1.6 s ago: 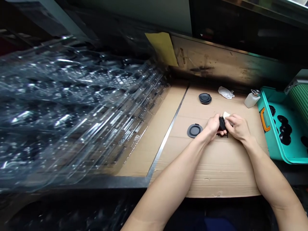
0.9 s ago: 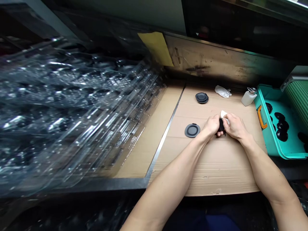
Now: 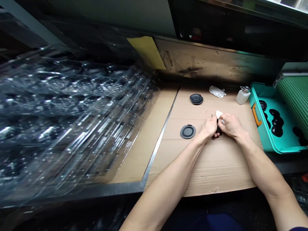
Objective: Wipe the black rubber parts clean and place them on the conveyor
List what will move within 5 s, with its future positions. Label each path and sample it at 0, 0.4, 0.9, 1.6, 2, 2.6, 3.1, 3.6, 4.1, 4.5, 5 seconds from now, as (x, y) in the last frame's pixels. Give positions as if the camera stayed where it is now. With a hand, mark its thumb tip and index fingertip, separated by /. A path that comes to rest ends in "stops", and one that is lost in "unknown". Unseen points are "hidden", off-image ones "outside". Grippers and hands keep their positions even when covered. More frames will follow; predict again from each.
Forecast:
black round rubber part: (218, 128) (219, 128) (212, 121) (217, 126) (217, 126) (219, 126) (210, 118) (216, 120) (199, 126) (198, 135) (185, 132)
small white wiping cloth: hidden hidden (226, 118) hidden hidden hidden (231, 114) (237, 111) (238, 114) (244, 121) (244, 121)
left hand: (216, 117)/(221, 126) (217, 117)/(221, 126) (210, 115)/(218, 117) (215, 117)/(221, 123) (215, 117)/(220, 125) (217, 117)/(222, 127) (208, 114)/(217, 115) (213, 110)/(222, 114) (207, 128)/(196, 111) (210, 141)/(187, 115) (181, 125)/(183, 129)
right hand: (220, 121)/(219, 122) (220, 120)/(219, 122) (222, 115)/(221, 118) (221, 121)/(219, 123) (220, 121)/(219, 122) (221, 121)/(219, 122) (228, 112)/(226, 113) (234, 109)/(232, 109) (238, 114)/(236, 113) (224, 115)/(225, 108) (219, 121)/(218, 115)

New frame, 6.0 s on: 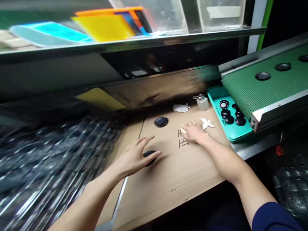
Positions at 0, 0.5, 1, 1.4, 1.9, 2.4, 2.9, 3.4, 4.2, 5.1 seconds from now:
black round rubber part: (263, 76) (260, 81) (189, 106) (175, 132) (177, 129) (176, 130) (178, 133) (179, 129) (185, 129) (185, 132)
cream half-round sponge: (184, 131) (184, 132) (185, 132) (179, 119) (156, 123) (158, 128) (162, 131) (168, 133) (174, 123) (174, 124)
left hand: (160, 150)/(154, 136) (263, 76)/(254, 76) (190, 99)/(193, 95) (170, 126)/(171, 125) (167, 125)/(170, 121) (169, 125)/(173, 121) (171, 126)/(174, 123) (167, 124)/(173, 120) (171, 125)/(177, 122) (173, 122)/(179, 125)

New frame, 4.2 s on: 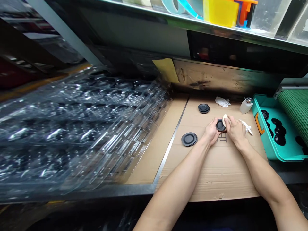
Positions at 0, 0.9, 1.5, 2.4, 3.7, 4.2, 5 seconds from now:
cream half-round sponge: (225, 120) (222, 120) (219, 124) (224, 126) stops
small white wiping cloth: (247, 128) (247, 128) (247, 128) (247, 128) (226, 125) (226, 127) (248, 98)
left hand: (215, 118)/(221, 118) (219, 117)/(223, 121) (215, 118)/(221, 120) (212, 119)/(217, 113) (212, 116)/(222, 121) (218, 122)/(223, 126) (221, 120)/(224, 127)
right hand: (223, 121)/(225, 119) (223, 120)/(225, 115) (220, 123)/(221, 118) (227, 121)/(227, 125) (227, 120)/(225, 122) (224, 126)/(223, 126) (251, 98)/(249, 99)

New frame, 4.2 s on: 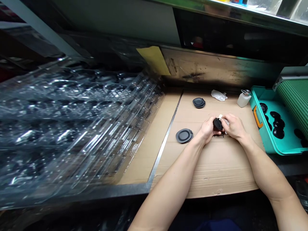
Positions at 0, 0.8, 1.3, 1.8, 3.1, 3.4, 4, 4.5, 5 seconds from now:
small white wiping cloth: (224, 121) (247, 90) (249, 90) hidden (244, 112) (244, 111) (250, 107) (249, 108) (251, 102)
right hand: (222, 120)/(221, 121) (250, 90)/(248, 91) (252, 90)/(250, 91) (253, 85)/(252, 85) (247, 103)/(249, 93) (247, 104)/(249, 93) (249, 100)/(249, 92) (250, 99)/(250, 93) (245, 95)/(249, 93)

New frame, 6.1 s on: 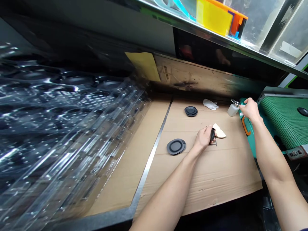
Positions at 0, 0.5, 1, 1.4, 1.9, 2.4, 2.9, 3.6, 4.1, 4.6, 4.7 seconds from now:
black round rubber part: (212, 134) (210, 132) (211, 131) (208, 131) (211, 135) (209, 135) (208, 132) (204, 129) (210, 134) stops
small white wiping cloth: (241, 114) (233, 117) (243, 92) (215, 132) (214, 134) (214, 132) (217, 133) (215, 133) (212, 127) stops
left hand: (212, 122)/(215, 130) (209, 121)/(214, 128) (209, 120)/(214, 128) (205, 119)/(212, 128) (207, 124)/(210, 134) (205, 125)/(209, 134) (203, 124)/(210, 128) (201, 124)/(208, 124) (206, 125)/(211, 131) (205, 126)/(211, 135) (206, 126)/(211, 134)
right hand: (240, 105)/(242, 102) (233, 108)/(232, 108) (241, 92)/(240, 93) (214, 125)/(212, 126) (212, 129)/(211, 130) (211, 129)/(210, 129) (216, 127)/(215, 128) (214, 126)/(213, 128) (211, 129)/(210, 129) stops

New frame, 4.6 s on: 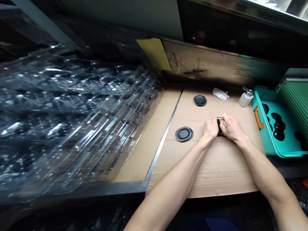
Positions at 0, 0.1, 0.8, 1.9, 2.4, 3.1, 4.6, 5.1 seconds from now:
black round rubber part: (219, 126) (219, 125) (212, 118) (216, 119) (220, 119) (212, 114) (206, 102) outside
cream half-round sponge: (226, 119) (226, 119) (226, 119) (226, 115) (227, 114) (214, 117) (232, 123) (232, 123)
small white wiping cloth: (223, 117) (221, 118) (241, 121) (246, 126) stops
stack of black rubber parts: (200, 100) (200, 100) (200, 100) (200, 100) (200, 100) (200, 100) (205, 104) outside
left hand: (215, 115)/(220, 125) (216, 115)/(220, 125) (208, 113)/(216, 113) (213, 111)/(217, 111) (229, 123)/(217, 98) (208, 108)/(216, 108) (210, 107)/(209, 103) outside
right hand: (221, 120)/(220, 121) (221, 120)/(220, 121) (239, 113)/(238, 111) (222, 119)/(222, 115) (227, 123)/(224, 116) (214, 120)/(213, 115) (239, 151)/(234, 140) (291, 182)/(292, 178)

